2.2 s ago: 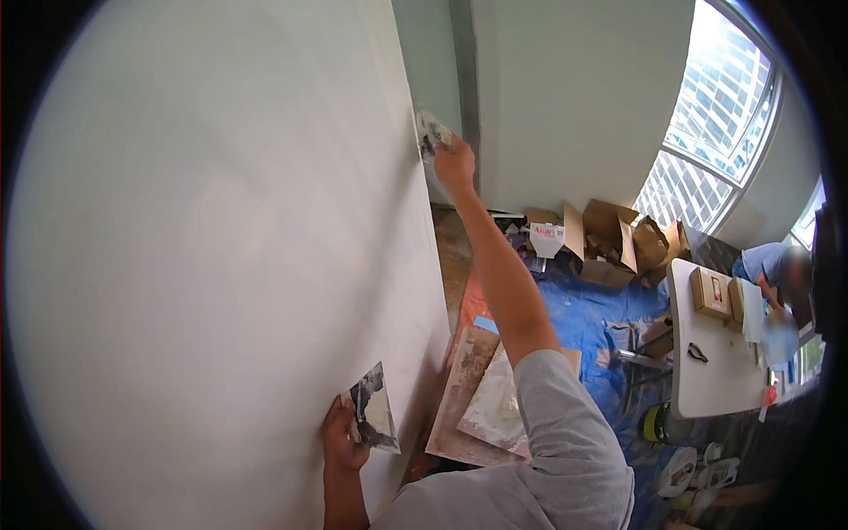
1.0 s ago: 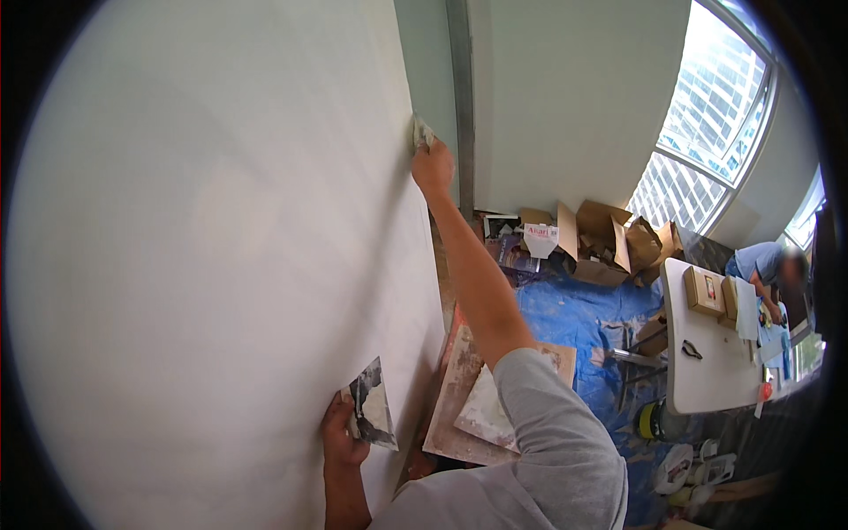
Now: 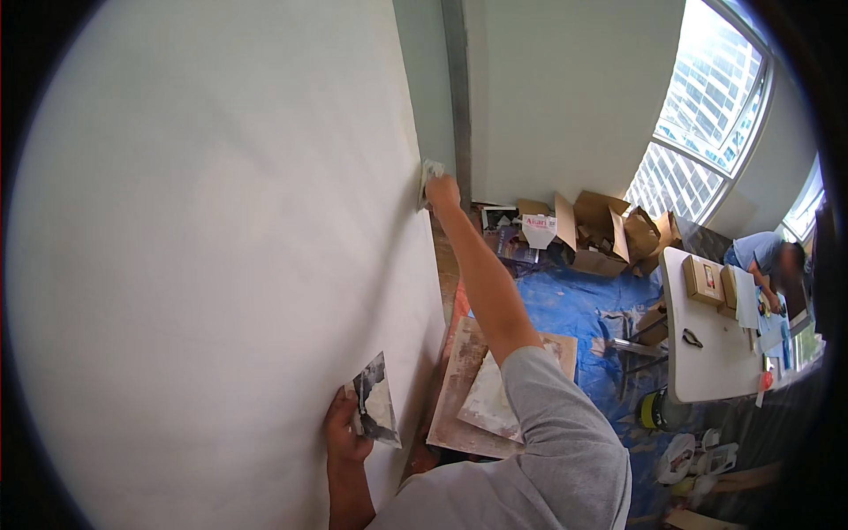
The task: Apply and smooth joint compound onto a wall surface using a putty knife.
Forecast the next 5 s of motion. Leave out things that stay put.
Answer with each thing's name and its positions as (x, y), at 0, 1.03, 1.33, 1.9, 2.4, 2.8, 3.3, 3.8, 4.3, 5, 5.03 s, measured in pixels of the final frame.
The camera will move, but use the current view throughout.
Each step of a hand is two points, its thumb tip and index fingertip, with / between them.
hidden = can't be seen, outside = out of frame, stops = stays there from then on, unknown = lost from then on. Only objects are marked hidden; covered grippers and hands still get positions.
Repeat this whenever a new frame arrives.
wide metal putty knife: (429, 178) (413, 186) (440, 212) (400, 87) (394, 63) (388, 42) (425, 206) (396, 154) (396, 160) (411, 99) (407, 102)
right hand: (431, 177)/(431, 181) (415, 196)/(418, 183) (445, 205)/(446, 210) (405, 64)/(402, 70) outside (422, 57)/(400, 40) (438, 212)/(434, 197) (408, 170)/(410, 152) (407, 145)/(405, 152) (425, 84)/(424, 92) (419, 84)/(418, 91)

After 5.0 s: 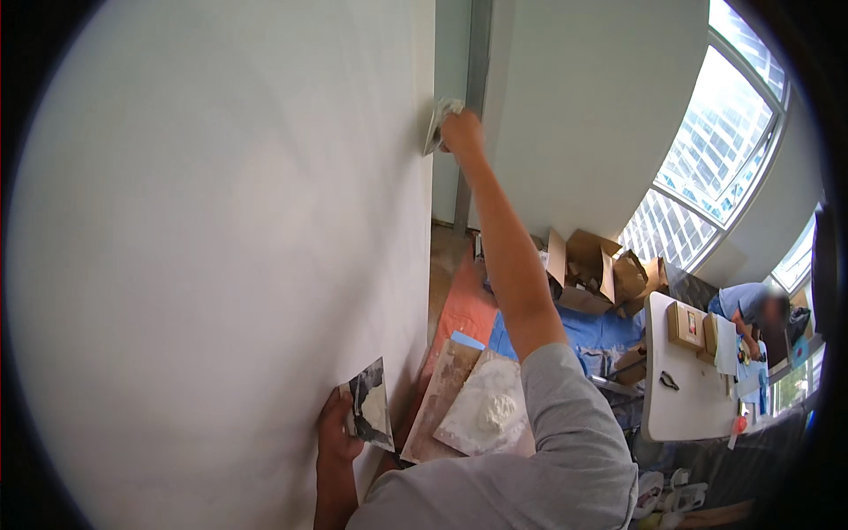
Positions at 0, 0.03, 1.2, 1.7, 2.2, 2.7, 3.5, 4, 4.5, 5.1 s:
wide metal putty knife: (437, 123) (433, 125) (417, 14) (431, 235) (416, 246) (427, 193) (426, 266) (420, 169) (423, 239) (418, 200)
right hand: (452, 112)/(450, 118) (448, 111)/(444, 117) (448, 40)/(436, 24) (439, 243)/(436, 229) (425, 252)/(429, 242) (431, 199)/(432, 198) (432, 266)/(433, 268) (433, 170)/(431, 171) (423, 252)/(428, 241) (429, 187)/(429, 199)

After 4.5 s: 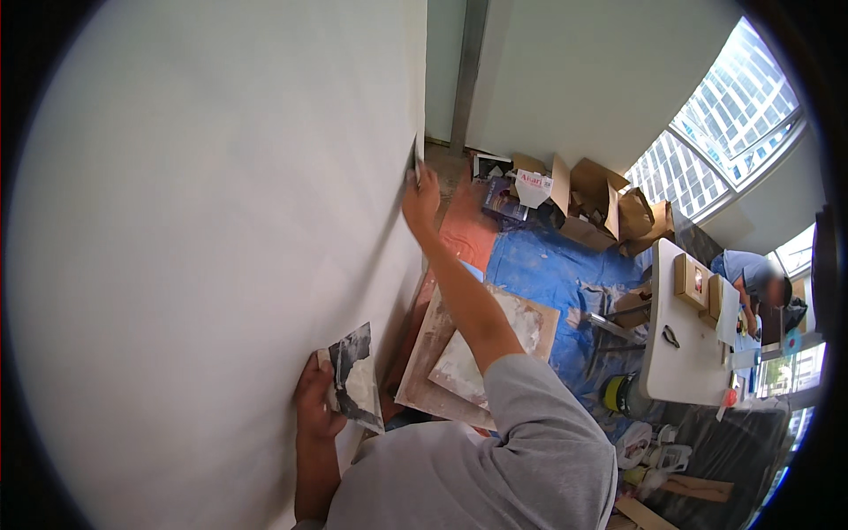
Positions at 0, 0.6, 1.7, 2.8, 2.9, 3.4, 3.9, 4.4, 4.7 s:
wide metal putty knife: (417, 159) (411, 114) (536, 337) (526, 407) (531, 403) (589, 256) hidden hidden hidden
wide metal putty knife with a lump of compound: (354, 378) (351, 376) (476, 390) (480, 405) (449, 395) (373, 388) (358, 315) (378, 283) (381, 292)
left hand: (328, 363)/(338, 346) (324, 363)/(331, 348) (449, 376)/(457, 364) (462, 389)/(470, 377) (433, 390)/(440, 376) (340, 388)/(347, 377) (336, 322)/(341, 308) (359, 307)/(363, 293) (367, 318)/(375, 308)
right hand: (418, 175)/(423, 162) (425, 98)/(426, 113) (541, 340)/(531, 328) (550, 413)/(530, 421) (543, 394)/(528, 398) (603, 287)/(593, 256) unknown

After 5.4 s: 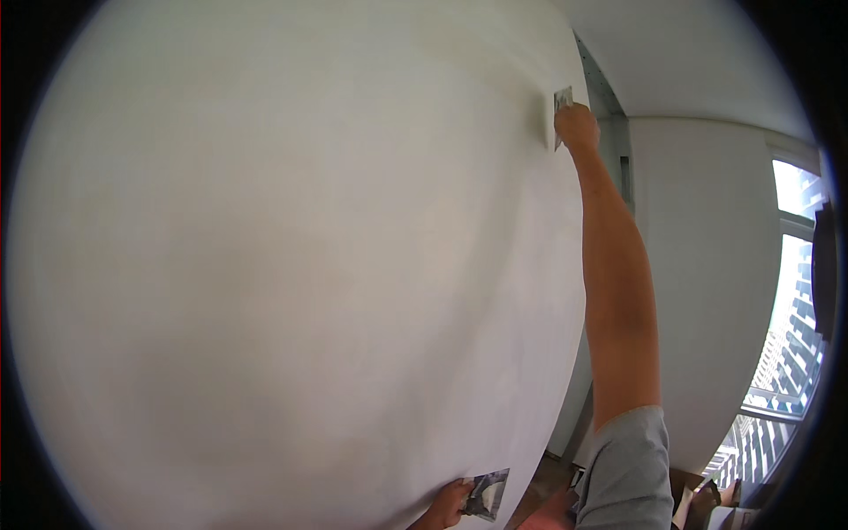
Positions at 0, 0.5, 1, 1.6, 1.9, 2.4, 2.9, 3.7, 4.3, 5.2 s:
wide metal putty knife: (560, 111) (473, 26) (515, 60) (549, 94) (438, 3) (403, 12) (519, 125) (539, 117) (555, 112) (369, 210)
right hand: (563, 108)/(566, 113) (469, 14)/(476, 24) (331, 16)/(326, 13) (555, 88)/(557, 91) outside outside (537, 145)/(533, 125) (413, 26)/(426, 36) (559, 119)/(562, 118) (436, 240)/(412, 222)

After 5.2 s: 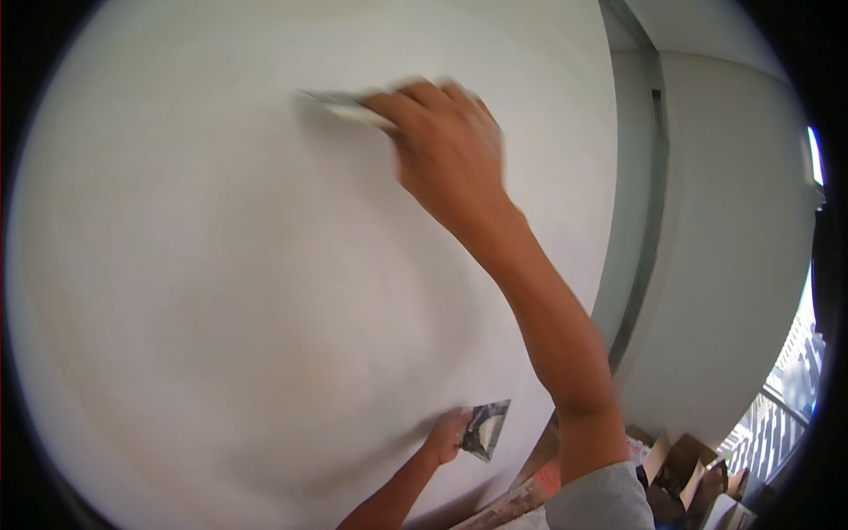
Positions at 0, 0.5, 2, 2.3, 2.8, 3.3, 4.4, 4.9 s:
wide metal putty knife: (347, 106) (563, 440) outside outside outside outside outside (567, 447)
wide metal putty knife with a lump of compound: (485, 429) (497, 454) outside outside outside outside (505, 527) (448, 524)
left hand: (468, 416)/(477, 417) (477, 452)/(484, 447) (465, 526)/(471, 524) (465, 529)/(472, 528) outside (476, 528)/(481, 526) (501, 508)/(509, 507) (435, 511)/(446, 510)
right hand: (415, 130)/(388, 113) (560, 455)/(566, 441) outside outside outside outside outside (576, 453)/(576, 437)

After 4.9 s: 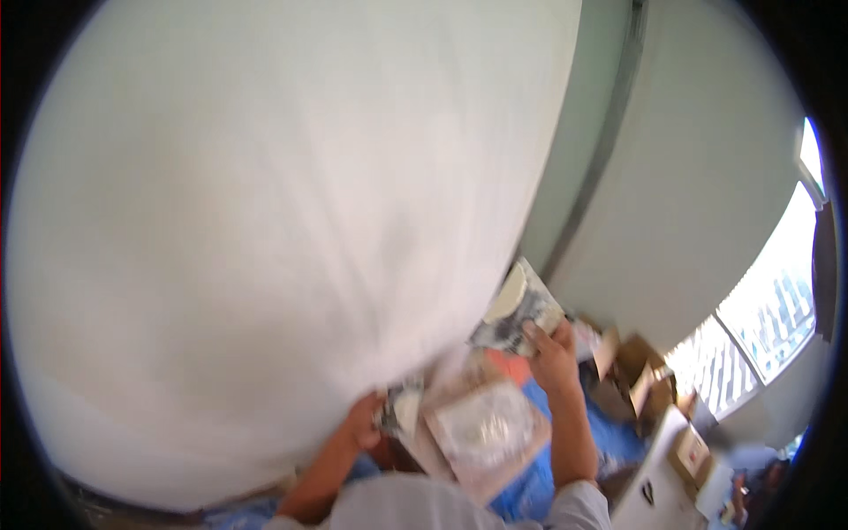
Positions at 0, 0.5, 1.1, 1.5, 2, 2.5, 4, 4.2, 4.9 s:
wide metal putty knife: (517, 311) outside outside hidden outside hidden hidden hidden outside
wide metal putty knife with a lump of compound: (400, 408) (398, 385) (396, 378) (397, 383) (387, 383) (412, 388) (351, 398) (361, 393) (373, 387)
left hand: (384, 393)/(395, 391) (385, 390)/(393, 378) (380, 367)/(390, 363) (383, 367)/(395, 361) (388, 393)/(393, 365) (395, 381)/(403, 374) (347, 399)/(350, 386) (345, 384)/(352, 376) (353, 380)/(363, 375)
right hand: (528, 319)/(527, 300) outside outside unknown

